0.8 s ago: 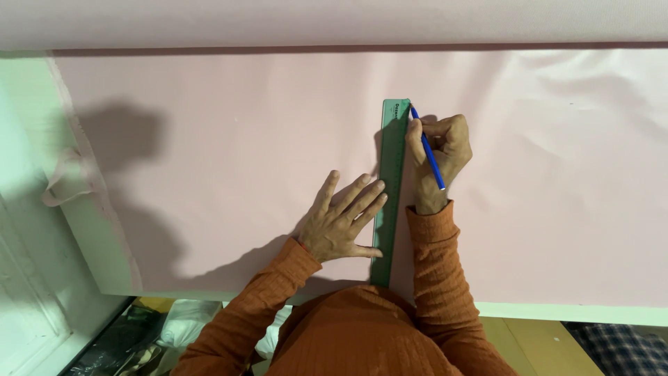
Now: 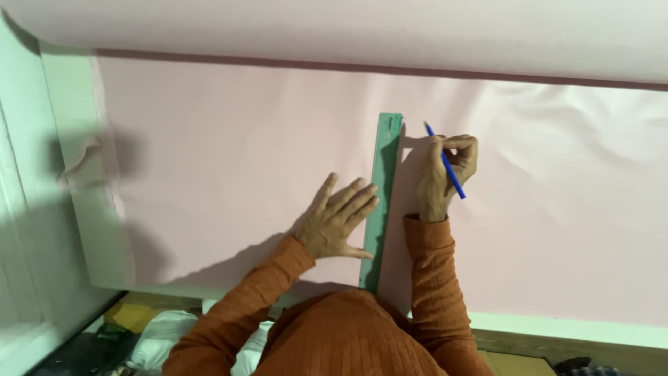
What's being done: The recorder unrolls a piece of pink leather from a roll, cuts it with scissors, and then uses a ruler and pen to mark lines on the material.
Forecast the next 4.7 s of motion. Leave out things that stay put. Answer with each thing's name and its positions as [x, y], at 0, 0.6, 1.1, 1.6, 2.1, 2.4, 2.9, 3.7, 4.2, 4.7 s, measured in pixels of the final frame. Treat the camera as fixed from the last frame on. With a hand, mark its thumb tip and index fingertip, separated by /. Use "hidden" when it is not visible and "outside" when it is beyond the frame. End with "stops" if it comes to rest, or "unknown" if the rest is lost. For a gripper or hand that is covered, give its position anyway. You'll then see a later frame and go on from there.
green plastic ruler: [380, 203] [379, 228] [289, 227] [261, 215] [261, 216] [261, 216] [259, 217] [254, 215] [255, 213] [258, 207]
blue ballpoint pen: [445, 161] [453, 315] [361, 318] [298, 312] [296, 313] [298, 312] [297, 311] [305, 300] [279, 155] [270, 155]
left hand: [375, 259]/[379, 198] [375, 270]/[379, 210] [290, 268]/[285, 208] [262, 257]/[259, 195] [263, 256]/[260, 196] [262, 256]/[261, 196] [261, 258]/[259, 196] [254, 261]/[251, 199] [250, 260]/[249, 202] [252, 259]/[253, 199]
right hand: [437, 137]/[445, 148] [443, 281]/[438, 278] [339, 303]/[344, 294] [264, 312]/[297, 294] [264, 308]/[294, 299] [266, 308]/[296, 297] [265, 307]/[295, 296] [295, 283]/[298, 270] [267, 138]/[280, 147] [262, 136]/[272, 149]

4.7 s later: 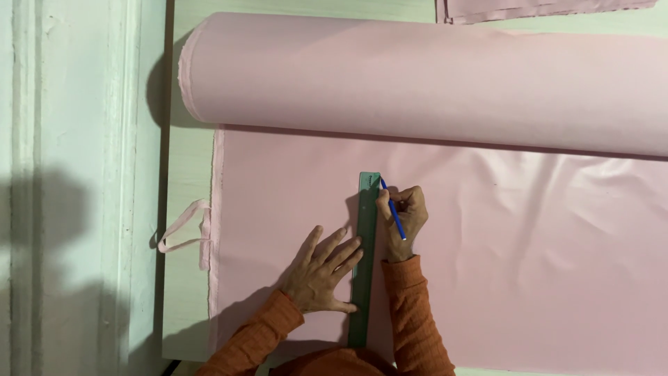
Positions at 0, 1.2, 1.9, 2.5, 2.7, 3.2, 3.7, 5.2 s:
green plastic ruler: [364, 259] [365, 260] [280, 273] [275, 259] [269, 258] stops
blue ballpoint pen: [392, 208] [397, 207] [424, 334] [303, 361] [299, 366] [300, 367] [301, 364] [281, 201]
left hand: [357, 313]/[363, 250] [358, 313]/[364, 250] [282, 316]/[276, 253] [272, 310]/[272, 245] [270, 308]/[268, 245] [270, 302]/[267, 245] [271, 301]/[268, 241] [263, 308]/[261, 244]
right hand: [383, 191]/[395, 202] [390, 191]/[399, 203] [419, 304]/[419, 299] [270, 373]/[298, 329] [265, 374]/[298, 335] [267, 369]/[300, 337] [268, 367]/[301, 334] [271, 183]/[280, 192]

